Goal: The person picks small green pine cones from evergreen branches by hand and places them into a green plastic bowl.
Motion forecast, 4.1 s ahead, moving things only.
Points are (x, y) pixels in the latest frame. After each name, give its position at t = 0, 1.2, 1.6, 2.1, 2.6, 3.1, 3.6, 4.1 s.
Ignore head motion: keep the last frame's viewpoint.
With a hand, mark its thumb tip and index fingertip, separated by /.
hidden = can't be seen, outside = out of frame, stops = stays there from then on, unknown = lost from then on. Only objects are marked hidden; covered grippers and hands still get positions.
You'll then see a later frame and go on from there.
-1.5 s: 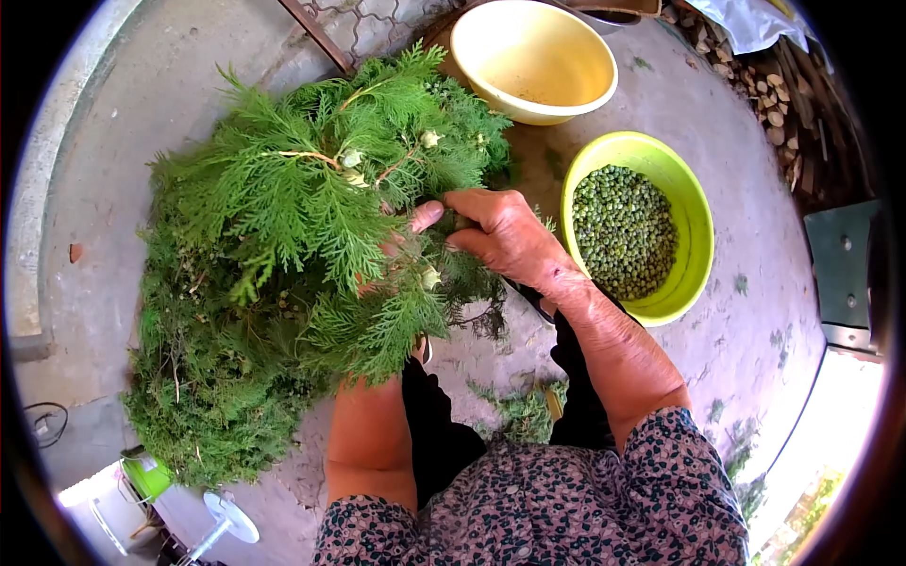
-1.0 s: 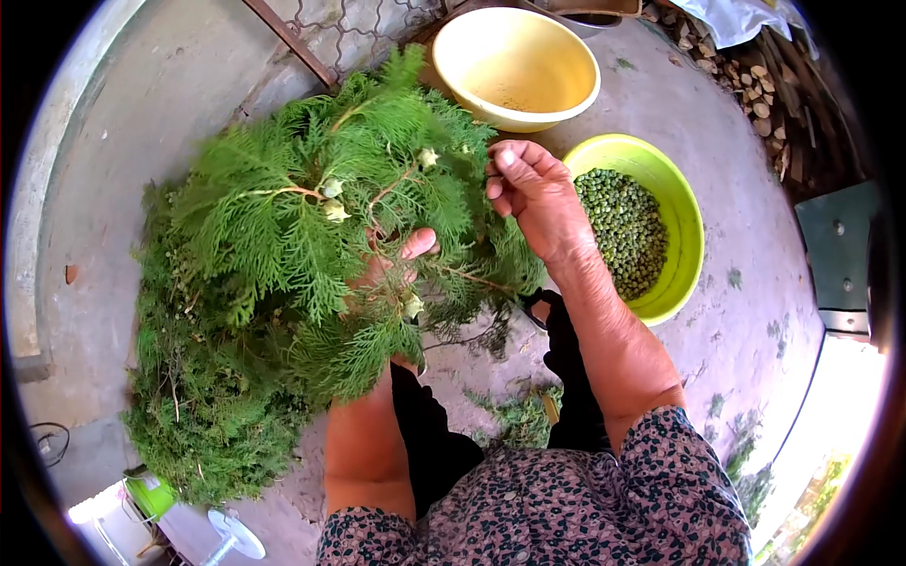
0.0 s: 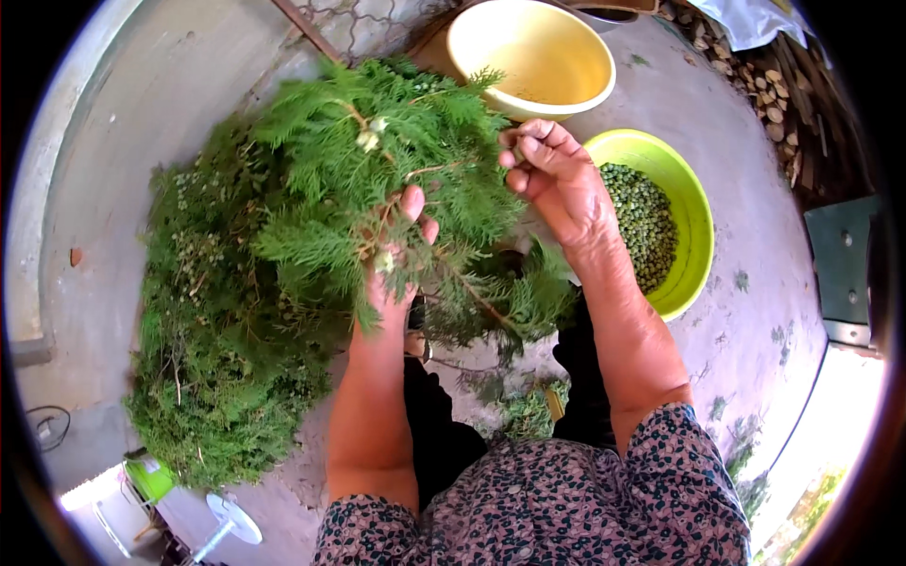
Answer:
evergreen branch with cones: (396, 205) (413, 192) (426, 188) (448, 218) (466, 183) (382, 181) (406, 190) (431, 204)
left hand: (413, 196)/(414, 196) (404, 177)/(416, 180) (405, 173)/(408, 165) (454, 197)/(454, 198) (422, 189)/(423, 179) (398, 190)/(385, 171) (441, 196)/(435, 189) (474, 214)/(461, 205)
right hand: (528, 135)/(522, 134) (496, 221)/(483, 205) (616, 147)/(610, 136) (643, 147)/(640, 129) (585, 140)/(579, 124) (523, 134)/(518, 125) (468, 172)/(467, 154) (494, 155)/(494, 130)

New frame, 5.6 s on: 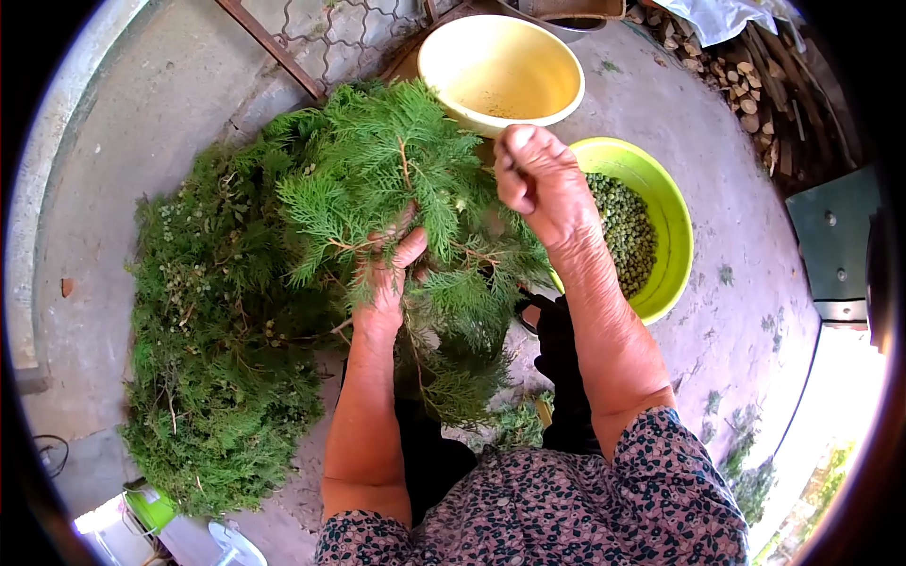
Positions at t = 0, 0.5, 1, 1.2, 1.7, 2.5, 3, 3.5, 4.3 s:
evergreen branch with cones: (411, 226) (419, 214) (407, 233) (412, 233) (415, 236) (422, 235) (414, 237) (417, 238) (439, 237)
left hand: (424, 227)/(416, 209) (393, 234)/(411, 217) (410, 210)/(415, 211) (415, 214)/(419, 216) (416, 219)/(417, 220) (427, 219)/(423, 206) (417, 223)/(420, 218) (421, 226)/(421, 227) (448, 233)/(453, 220)
right hand: (517, 135)/(504, 138) (396, 262)/(393, 242) (445, 224)/(441, 210) (449, 210)/(447, 172) (457, 202)/(449, 171) (463, 178)/(456, 172) (511, 163)/(505, 165) (439, 215)/(433, 181) (491, 180)/(480, 198)

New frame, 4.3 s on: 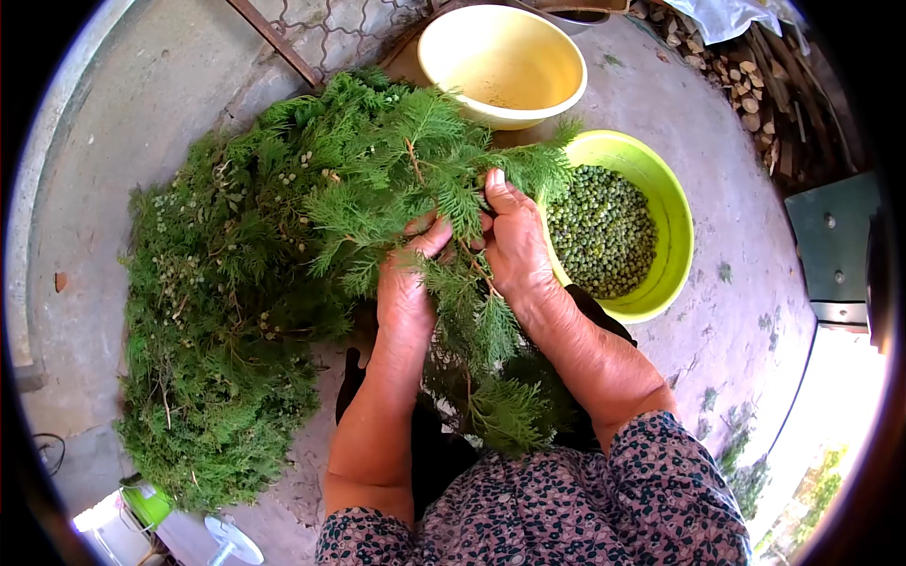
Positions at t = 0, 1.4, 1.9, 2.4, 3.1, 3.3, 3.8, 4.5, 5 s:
evergreen branch with cones: (439, 226) (404, 238) (374, 268) (395, 250) (331, 322) (322, 349) (350, 374) (434, 334) (448, 305)
left hand: (448, 222)/(453, 210) (335, 218)/(355, 234) (298, 256)/(316, 223) (325, 227)/(334, 203) (284, 281)/(286, 266) (263, 289)/(261, 288) (293, 295)/(297, 288) (334, 388)/(345, 334) (273, 285)/(279, 264)
right hand: (493, 169)/(482, 187) (600, 150)/(595, 146) (675, 178)/(675, 167) (460, 289)/(467, 269) (635, 255)/(640, 230) (659, 245)/(665, 220) (512, 344)/(511, 338) (572, 327)/(574, 318) (580, 337)/(592, 335)

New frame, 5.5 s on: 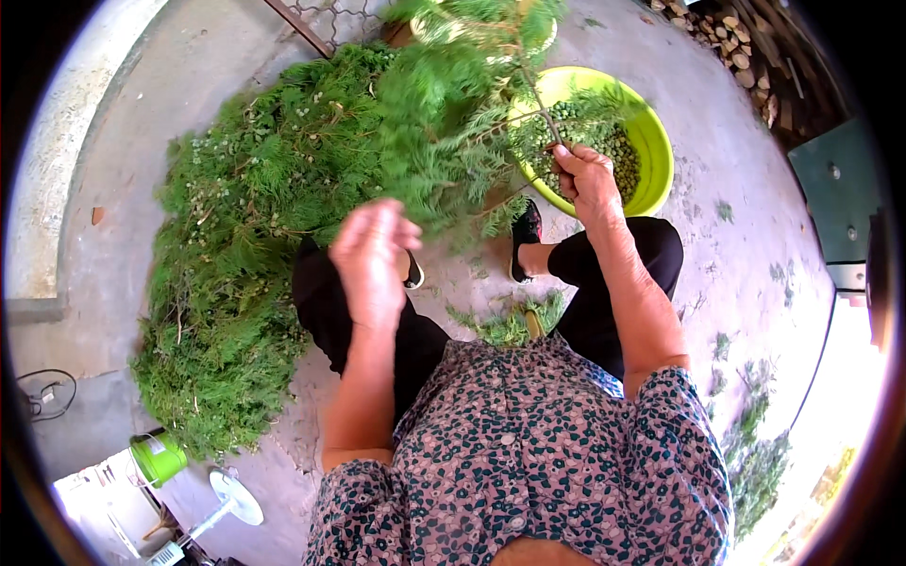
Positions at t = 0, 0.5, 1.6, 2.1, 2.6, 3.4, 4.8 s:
evergreen branch with cones: (481, 120) (484, 131) (486, 140) (487, 148) (471, 134) (505, 139) (509, 120)
left hand: (380, 212)/(387, 203) (385, 192)/(405, 180) (419, 175)/(415, 175) (401, 181)/(399, 195) (371, 178)/(374, 191) (401, 167)/(410, 158) (465, 237)/(466, 223)
right hand: (555, 149)/(552, 157) (555, 170)/(555, 176) (549, 190)/(553, 200) (549, 187)/(554, 197) (536, 196)/(541, 212) (569, 182)/(567, 191) (558, 189)/(551, 192)

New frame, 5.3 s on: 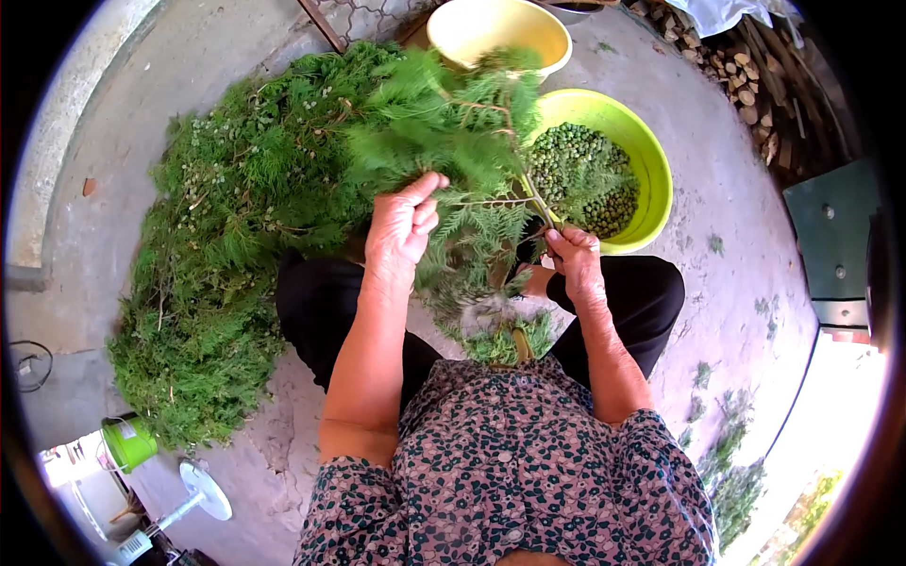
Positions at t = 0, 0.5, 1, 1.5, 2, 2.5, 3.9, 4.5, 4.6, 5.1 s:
evergreen branch with cones: (474, 163) (450, 159) (475, 152) (479, 117) (525, 115) (658, 146) (629, 162) (592, 172) (585, 159) (626, 205)
left hand: (431, 179)/(430, 180) (339, 218)/(332, 207) (302, 203)/(298, 189) (302, 205)/(309, 194) (326, 187)/(334, 177) (362, 174)/(369, 166) (395, 164)/(406, 159) (391, 164)/(403, 159) (391, 164)/(402, 158) (372, 147)/(386, 143)
right hand: (551, 233)/(552, 245) (547, 254)/(543, 236) (558, 245)/(559, 227) (570, 228)/(571, 206) (602, 180)/(599, 183) (646, 203)/(635, 204) (592, 209)/(587, 208) (589, 205)/(575, 212) (588, 201)/(575, 213) (685, 262)/(687, 257)

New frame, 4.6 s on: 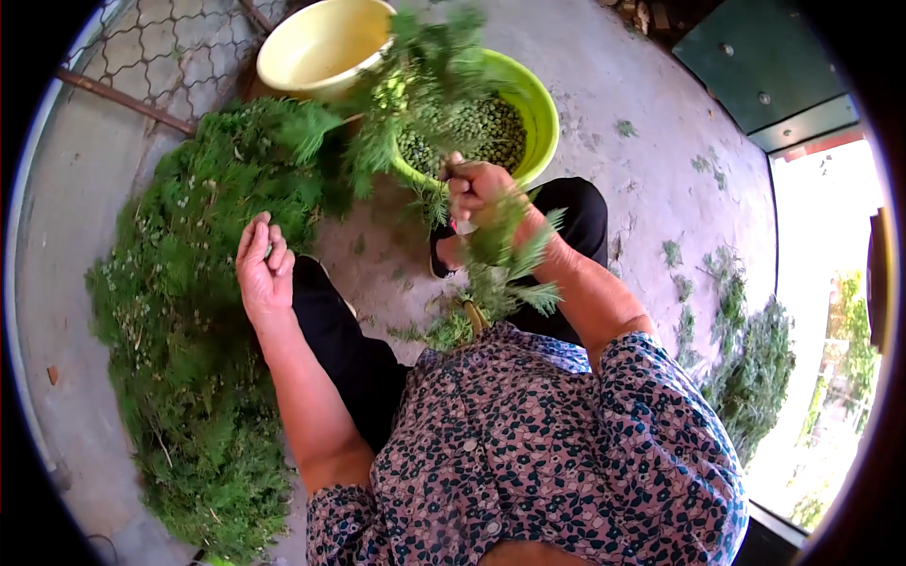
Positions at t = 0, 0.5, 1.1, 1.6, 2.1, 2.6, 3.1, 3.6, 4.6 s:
evergreen branch with cones: (432, 120) (498, 141) hidden hidden hidden hidden hidden hidden hidden
small evergreen sprig: hidden hidden hidden hidden hidden hidden hidden (180, 342) (109, 314)
left hand: (257, 228)/(265, 216) (241, 219)/(252, 207) (295, 185)/(301, 173) (434, 232)/(446, 193) (372, 284)/(365, 258) (381, 267)/(374, 246) (288, 237)/(281, 220) (192, 335)/(184, 335) (128, 307)/(123, 323)
right hand: (455, 158)/(448, 177) (589, 164)/(589, 158) (739, 212)/(744, 207) (425, 199)/(403, 206) (502, 109)/(493, 111) (388, 76)/(379, 78) (292, 144)/(287, 146) (272, 165)/(268, 170) (284, 188)/(282, 196)

